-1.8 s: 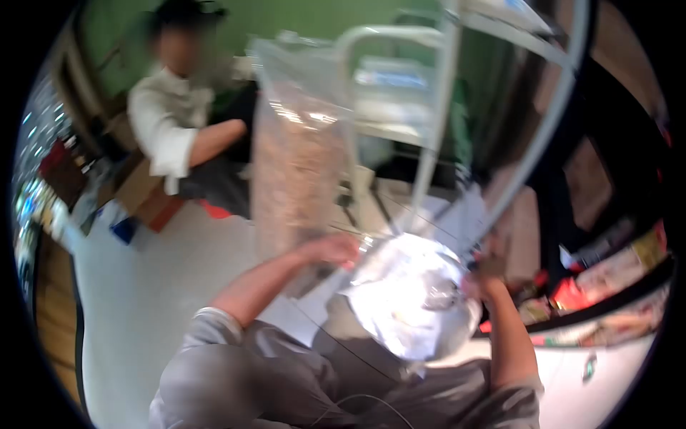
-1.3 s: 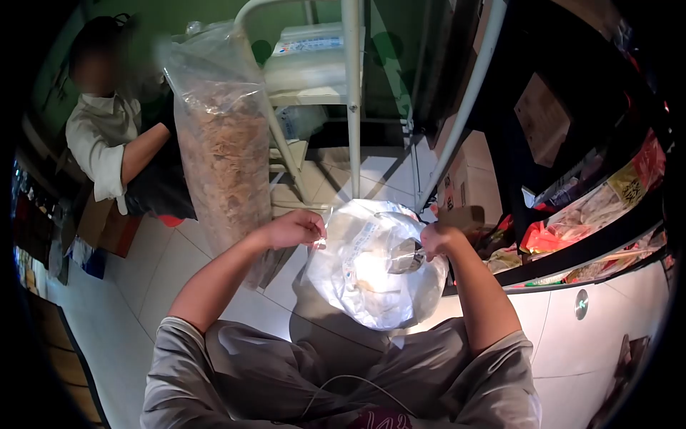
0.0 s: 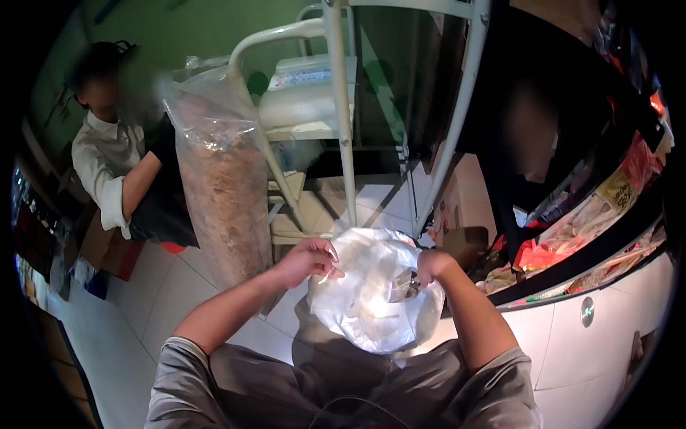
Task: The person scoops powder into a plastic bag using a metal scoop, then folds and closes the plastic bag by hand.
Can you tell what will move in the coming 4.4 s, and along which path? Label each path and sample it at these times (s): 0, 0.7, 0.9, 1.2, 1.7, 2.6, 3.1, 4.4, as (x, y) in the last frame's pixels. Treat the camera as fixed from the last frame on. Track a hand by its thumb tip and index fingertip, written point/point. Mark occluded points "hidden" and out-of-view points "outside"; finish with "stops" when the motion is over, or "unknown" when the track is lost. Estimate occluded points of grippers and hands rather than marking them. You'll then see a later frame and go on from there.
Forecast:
metal scoop: (404, 284) (405, 282) (398, 284) (397, 288) (390, 286) (385, 298) (382, 304) (390, 293)
small clear plastic bag with label: (362, 273) (352, 290) (353, 301) (354, 300) (346, 278) (338, 280) (302, 257) (305, 279)
left hand: (329, 258)/(333, 256) (334, 250)/(340, 254) (342, 267)/(347, 271) (344, 266)/(349, 271) (328, 256)/(334, 256) (328, 244)/(337, 249) (296, 225)/(301, 230) (296, 226)/(296, 225)
right hand: (425, 287)/(427, 277) (420, 285)/(431, 276) (414, 291)/(425, 284) (406, 296)/(417, 290) (406, 295)/(409, 281) (386, 292)/(386, 292) (384, 324)/(392, 330) (390, 318)/(395, 323)

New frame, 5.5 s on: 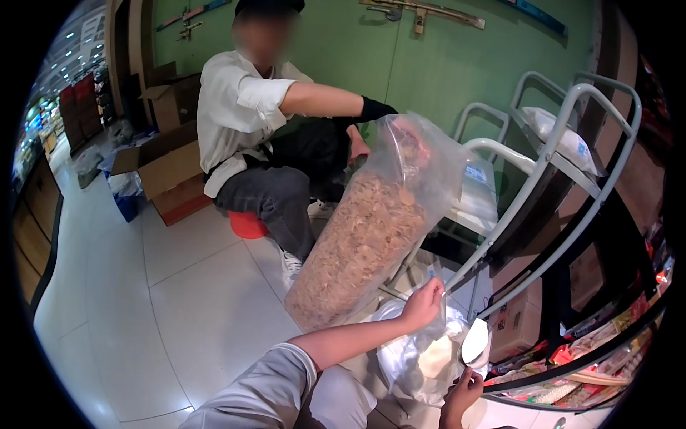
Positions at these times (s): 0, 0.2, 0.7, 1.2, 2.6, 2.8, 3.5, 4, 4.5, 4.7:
metal scoop: (475, 344) (476, 345) (476, 344) (462, 356) (448, 359) stops
small clear plastic bag with label: (431, 327) (432, 328) (430, 330) (434, 329) (479, 309) (481, 313) (477, 327) (482, 352) (478, 358) (477, 359)
left hand: (440, 288)/(439, 286) (442, 288)/(441, 287) (442, 291)/(441, 289) (441, 289)/(442, 288) (473, 268)/(475, 271) (460, 272)/(461, 275) (473, 327)/(476, 287) (463, 359)/(511, 315) (472, 348)/(506, 321) (471, 351)/(502, 325)
right hand: (470, 365)/(465, 373) (472, 366)/(466, 374) (472, 365)/(466, 372) (457, 375)/(453, 379) (504, 320)/(483, 329) (509, 321)/(494, 322) (495, 328)/(494, 331) (487, 332)/(487, 336) (487, 336)/(490, 338) (483, 338)/(486, 339)

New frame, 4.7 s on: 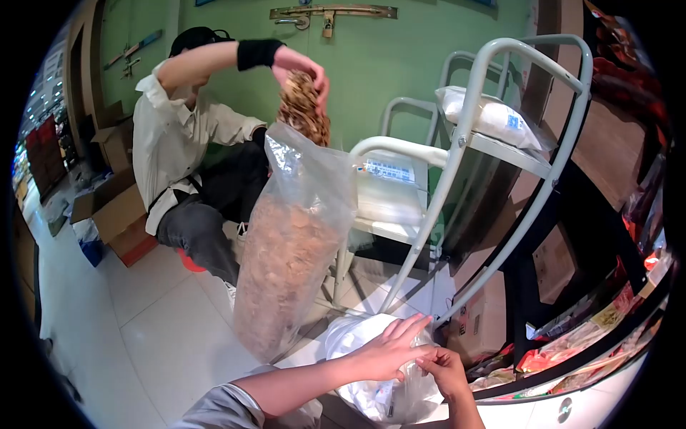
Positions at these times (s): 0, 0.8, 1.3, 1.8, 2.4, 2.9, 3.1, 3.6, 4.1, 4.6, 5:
small clear plastic bag with label: (411, 384) (418, 380) hidden hidden (400, 364) (395, 353) (393, 360) (383, 350) (362, 356) (359, 360) (363, 363)
left hand: (402, 376)/(435, 346) (410, 367)/(413, 358) unknown

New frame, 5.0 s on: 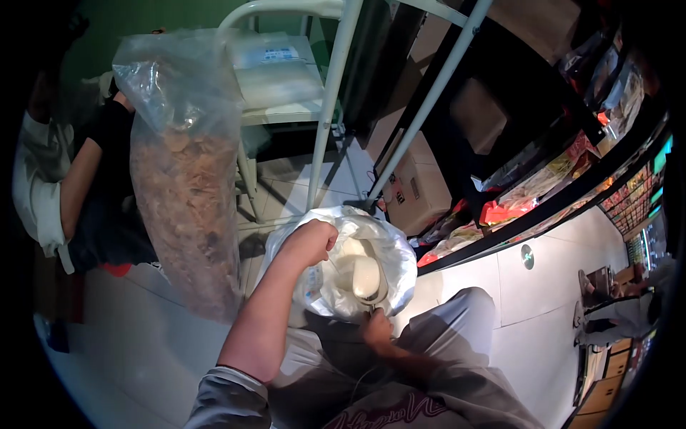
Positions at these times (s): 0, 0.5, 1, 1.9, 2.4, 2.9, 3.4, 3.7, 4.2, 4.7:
metal scoop: (369, 282) (393, 275) (372, 272) (403, 247) (368, 292) (354, 266) (355, 265) (346, 267) (366, 287) (382, 275)
small clear plastic bag with label: (325, 273) (338, 271) (340, 277) (340, 269) (334, 269) (339, 259) (330, 263) (311, 259) (325, 268) (336, 268)
left hand: (323, 250)/(325, 246) (326, 251)/(325, 248) (337, 254)/(335, 252) (323, 235)/(328, 234) (323, 223)/(325, 222) (326, 223)/(331, 224) (324, 228)/(327, 227) (326, 231)/(330, 228) (323, 232)/(325, 231) (329, 238)/(332, 234)
right hand: (363, 310)/(372, 312) (396, 315)/(402, 310) (400, 300)/(404, 294) (435, 262)/(441, 257) (378, 298)/(384, 305) (357, 286)/(361, 286) (357, 288)/(364, 290) (360, 297)/(361, 295) (365, 305)/(369, 314) (383, 302)/(389, 306)

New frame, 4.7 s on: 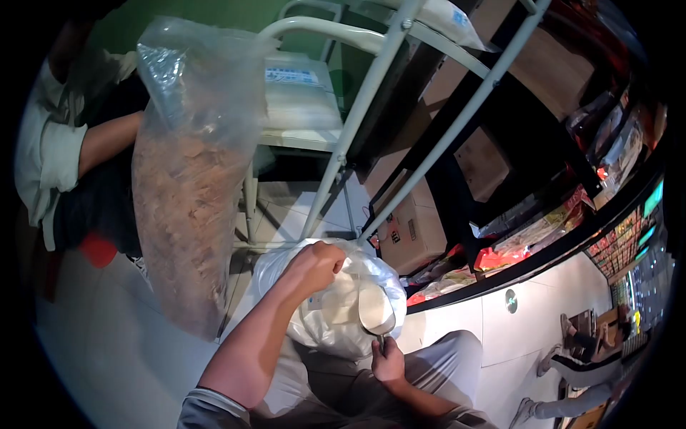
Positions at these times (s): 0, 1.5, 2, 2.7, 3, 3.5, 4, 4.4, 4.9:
metal scoop: (376, 311) (384, 293) (387, 278) (353, 306) (344, 294) (346, 312) (373, 326) (389, 319) (381, 302)
small clear plastic bag with label: (336, 300) (346, 307) (338, 302) (326, 295) (320, 297) (324, 293) (331, 296) (333, 298) (337, 303)
left hand: (332, 269)/(335, 266) (351, 281)/(353, 279) (338, 266)/(341, 266) (332, 258)/(333, 256) (328, 261)/(331, 260) (330, 256)/(332, 257) (329, 264)/(327, 255) (324, 264)/(320, 255) (324, 274)/(324, 265)
right hand: (374, 337)/(380, 342) (422, 308)/(424, 304) (424, 302)/(431, 297) (354, 321)/(363, 321) (337, 301)/(345, 306) (348, 329)/(357, 338) (371, 356)/(378, 365) (386, 354)/(388, 361) (389, 338)/(392, 343)

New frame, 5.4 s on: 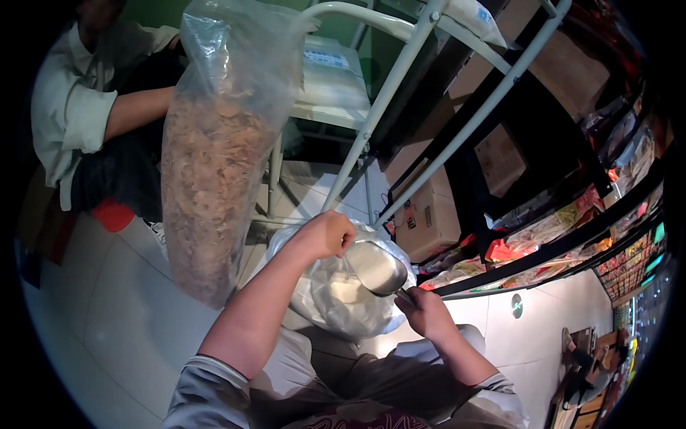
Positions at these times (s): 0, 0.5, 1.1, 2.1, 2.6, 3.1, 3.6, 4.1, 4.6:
metal scoop: (377, 268) (377, 264) (386, 255) (350, 278) (350, 280) (360, 296) (387, 305) (404, 284) (389, 274)
small clear plastic bag with label: (343, 281) (345, 282) (338, 279) (332, 259) (328, 258) (330, 261) (335, 267) (343, 273) (345, 282)
left hand: (337, 245)/(338, 244) (341, 248)/(342, 246) (340, 235)/(340, 238) (347, 229)/(345, 222) (346, 230)/(344, 223) (348, 231)/(346, 223) (344, 234)/(344, 226) (346, 245)/(347, 240) (348, 252)/(351, 249)
right hand: (397, 298)/(405, 299) (403, 285)/(413, 285) (419, 270)/(426, 265) (349, 290)/(353, 292) (351, 299)/(358, 302) (362, 317)/(370, 325) (387, 336)/(395, 344) (415, 317)/(422, 324) (416, 293)/(425, 295)

